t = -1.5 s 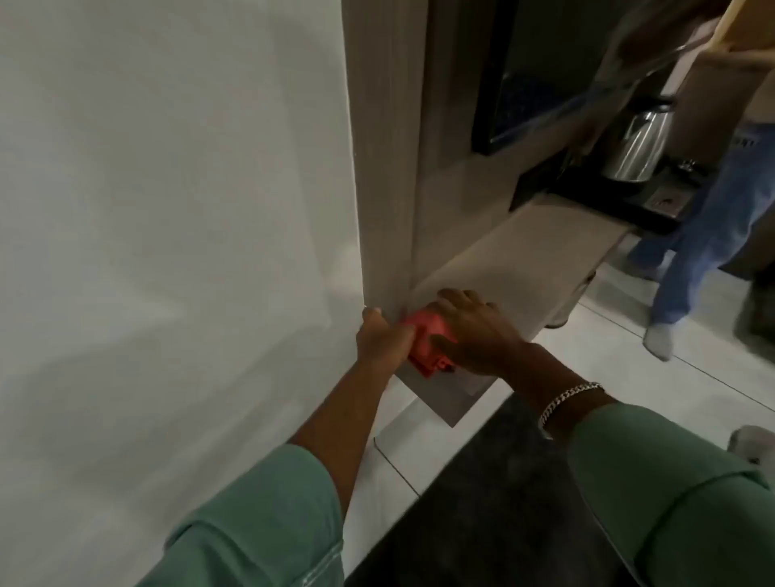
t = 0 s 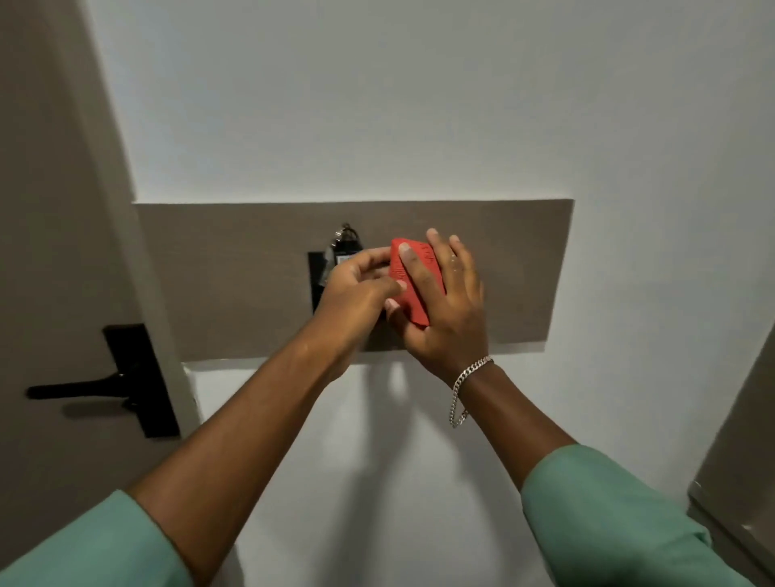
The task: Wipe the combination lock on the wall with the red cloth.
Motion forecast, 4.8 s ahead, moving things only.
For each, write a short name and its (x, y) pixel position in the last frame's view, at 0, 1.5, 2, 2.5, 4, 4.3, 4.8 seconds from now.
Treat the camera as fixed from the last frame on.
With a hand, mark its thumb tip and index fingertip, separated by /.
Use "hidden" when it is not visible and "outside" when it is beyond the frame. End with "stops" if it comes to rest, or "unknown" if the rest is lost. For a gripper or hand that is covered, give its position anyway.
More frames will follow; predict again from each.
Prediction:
red cloth: (418, 281) (399, 287) (412, 292) (407, 305) (363, 293) (385, 279) (396, 290)
left hand: (392, 284)/(402, 252) (300, 272)/(298, 221) stops
right hand: (391, 296)/(408, 244) (376, 294)/(389, 255) (391, 290)/(405, 252) (377, 316)/(381, 278) (340, 304)/(355, 262) (365, 275)/(391, 239) (369, 304)/(386, 260)

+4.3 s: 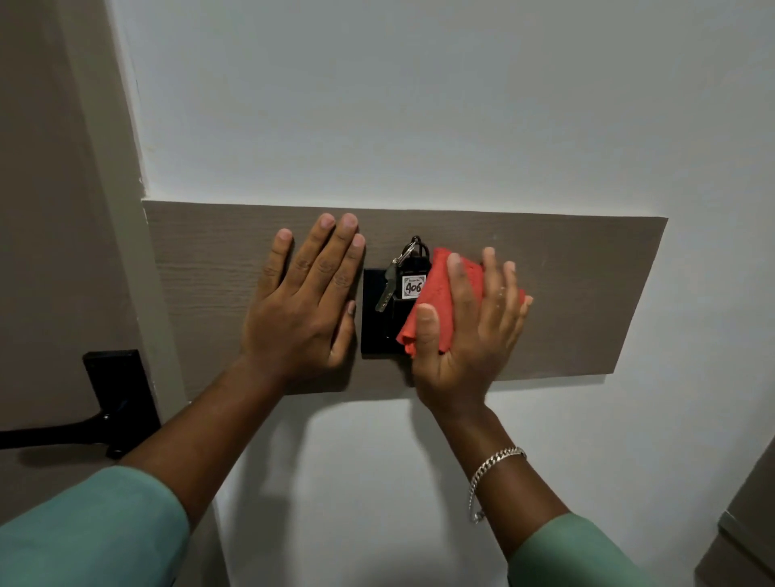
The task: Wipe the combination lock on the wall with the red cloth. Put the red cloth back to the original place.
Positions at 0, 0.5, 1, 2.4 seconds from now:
red cloth: (455, 303) (464, 316) (483, 332) outside
left hand: (349, 293)/(350, 229) (348, 295)/(347, 231) (406, 393)/(389, 361) outside
right hand: (433, 297)/(462, 254) (430, 331)/(453, 278) (463, 351)/(471, 304) outside

